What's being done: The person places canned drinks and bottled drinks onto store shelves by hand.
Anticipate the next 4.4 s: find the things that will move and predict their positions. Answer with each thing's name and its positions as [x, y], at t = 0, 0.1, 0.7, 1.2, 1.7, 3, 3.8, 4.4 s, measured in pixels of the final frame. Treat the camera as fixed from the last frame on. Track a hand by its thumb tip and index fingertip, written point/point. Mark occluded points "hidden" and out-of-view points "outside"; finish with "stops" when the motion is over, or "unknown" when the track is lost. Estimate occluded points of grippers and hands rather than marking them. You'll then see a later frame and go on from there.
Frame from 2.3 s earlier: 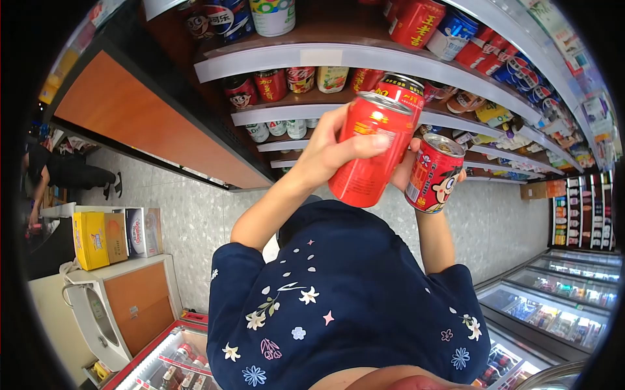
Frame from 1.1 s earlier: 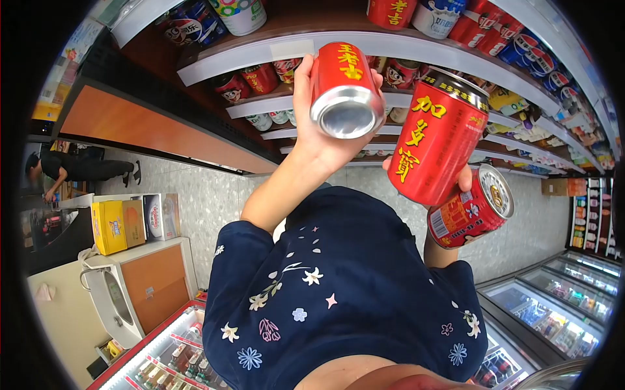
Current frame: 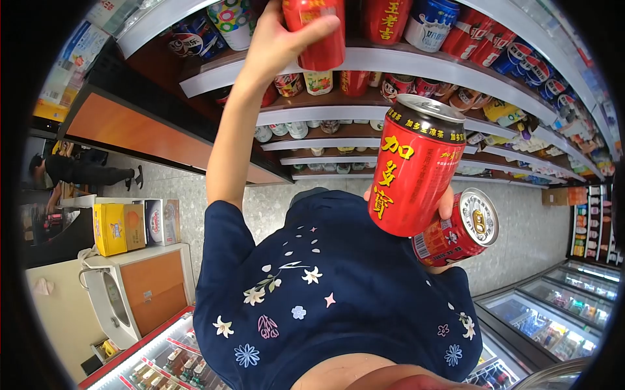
red Wanglaoji herbal tea can: [317, 31] [316, 22] [342, 10] [335, 11] [348, 10] [317, 12] [331, 10] outside
red Jiadaobao can with black rim: [415, 166] [412, 168] [408, 168] [397, 163] [392, 159] [405, 173] [422, 165] [405, 163]
red Wangzai milk can with cartoon face: [456, 229] [455, 230] [450, 232] [443, 229] [437, 227] [449, 240] [462, 229] [444, 231]
left hand: [333, 18]/outside [333, 7]/outside outside [337, 7]/outside [350, 12]/outside outside [341, 9]/outside outside
right hand: [451, 214]/[383, 157] [449, 216]/[382, 158] [442, 216]/[378, 158] [435, 212]/[369, 154] [431, 214]/[363, 160] [428, 216]/[366, 163] [459, 229]/[401, 177] [447, 237]/[385, 183]

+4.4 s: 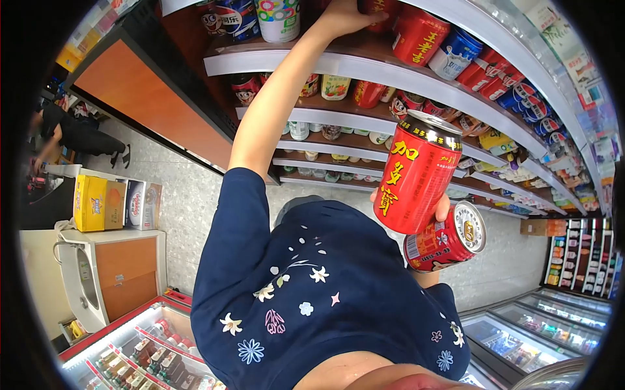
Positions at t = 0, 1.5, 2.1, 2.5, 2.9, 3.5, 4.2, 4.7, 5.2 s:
red Jiadaobao can with black rim: [417, 174] [222, 171] [207, 189] [243, 192] [252, 188] [268, 190] [230, 187] [207, 176] [222, 164]
red Wangzai milk can with cartoon face: [445, 237] [271, 156] [258, 177] [300, 193] [311, 199] [325, 194] [281, 192] [249, 178] [266, 169]
red Wanglaoji herbal tea can: hidden hidden [318, 9] [340, 19] [348, 27] [373, 41] hidden hidden hidden
left hand: [382, 12]/outside [195, 184]/[242, 150] [194, 204]/[242, 166] [203, 200]/[267, 194] [220, 194]/[282, 193] [233, 197]/[297, 184] [198, 192]/[251, 182] [181, 180]/[222, 166] [194, 167]/[240, 158]
right hand: [447, 243]/[397, 190] outside outside [334, 17]/[362, 0] [341, 24]/outside [371, 32]/outside outside outside outside

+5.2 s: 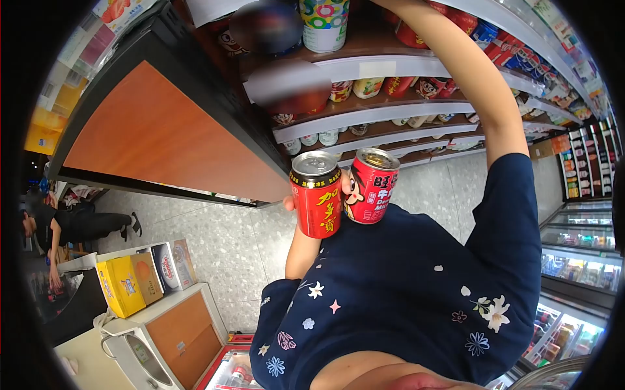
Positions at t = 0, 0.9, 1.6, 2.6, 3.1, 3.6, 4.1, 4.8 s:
red Jiadaobao can with black rim: [316, 195] [353, 196] [362, 189] [367, 110] [371, 55] [351, 69] [290, 58] [315, 21]
red Wangzai milk can with cartoon face: [371, 185] [401, 188] [413, 167] [460, 149] [440, 161] [416, 162] [400, 168] [424, 165]
left hand: [281, 210]/[335, 183] [317, 208]/[370, 186] [320, 216]/[386, 170] [392, 127]/[349, 84] [403, 71]/[351, 32] [377, 87]/[332, 45] [337, 64]/[269, 43] [351, 27]/[280, 15]
right hand: outside [372, 5]/outside [429, 159]/[407, 126] [473, 154]/[455, 121] [453, 162]/[431, 133] [427, 165]/[409, 135] [405, 179]/[394, 132] [427, 176]/[419, 135]

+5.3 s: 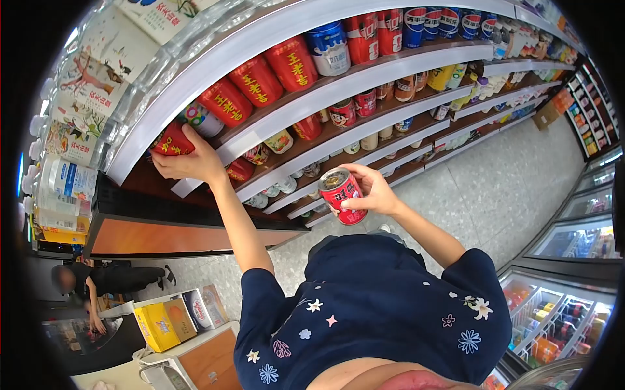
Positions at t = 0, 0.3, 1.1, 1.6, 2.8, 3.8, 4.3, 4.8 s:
red Jiadaobao can with black rim: [173, 142] [172, 142] [173, 143] [176, 150] [188, 146] [182, 142] stops
red Wangzai milk can with cartoon face: [343, 196] [364, 183] [421, 164] [427, 157] [382, 187] [361, 192] [361, 201] [357, 195]
left hand: [189, 123]/[152, 151] [186, 124]/[152, 152] [190, 119]/[156, 154] [189, 137]/[161, 154] [204, 142]/[162, 150] [193, 139]/[153, 144] [196, 132]/[147, 146] [235, 136]/[181, 141]
right hand: [343, 207]/[336, 169] [366, 192]/[358, 155] [423, 167]/[417, 138] [434, 155]/[416, 142] [384, 182]/[377, 170] [362, 184]/[358, 175] [361, 195]/[360, 185] [347, 207]/[367, 173]

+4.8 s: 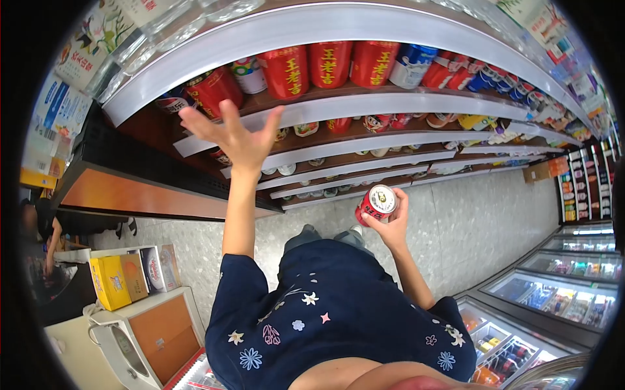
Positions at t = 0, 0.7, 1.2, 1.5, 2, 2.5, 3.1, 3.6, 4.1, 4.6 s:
red Wangzai milk can with cartoon face: [376, 206] [411, 204] [427, 210] [428, 210] [430, 210] [429, 217] [412, 229] [411, 236] [403, 233] [401, 231]
left hand: [285, 109]/[227, 93] [383, 70]/[355, 31] [379, 65]/[352, 31] [365, 56]/[302, 21] [361, 63]/[315, 26] [306, 54]/[259, 21] [308, 60]/[255, 28] [299, 60]/[258, 30] [236, 96]/[207, 83] [251, 62]/[224, 44]
right hand: [364, 215]/[390, 188] [400, 216]/[419, 185] [420, 220]/[433, 192] unknown

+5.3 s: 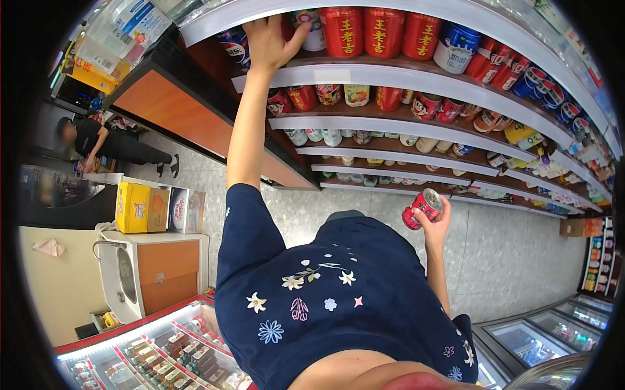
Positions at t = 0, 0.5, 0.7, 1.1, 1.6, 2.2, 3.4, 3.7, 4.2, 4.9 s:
red Wangzai milk can with cartoon face: [422, 210] [419, 208] [421, 212] [419, 227] [406, 247] [401, 259] [430, 196] [425, 184] [402, 177] [349, 101]
left hand: [304, 26]/outside [319, 22]/outside [318, 22]/outside [398, 39]/[383, 7] [419, 26]/[403, 7] [423, 28]/[416, 5] [398, 101]/[376, 93] [396, 108]/[376, 97] [368, 101]/[347, 83] [345, 131]/[328, 113]
right hand: [415, 210]/[436, 195] [410, 210]/[432, 193] [413, 213]/[434, 198] [410, 228]/[431, 214] [398, 246]/[421, 237] [394, 257]/[417, 250] [421, 210]/[438, 178] [416, 194]/[433, 165] [392, 184]/[415, 155] [341, 116]/[359, 86]

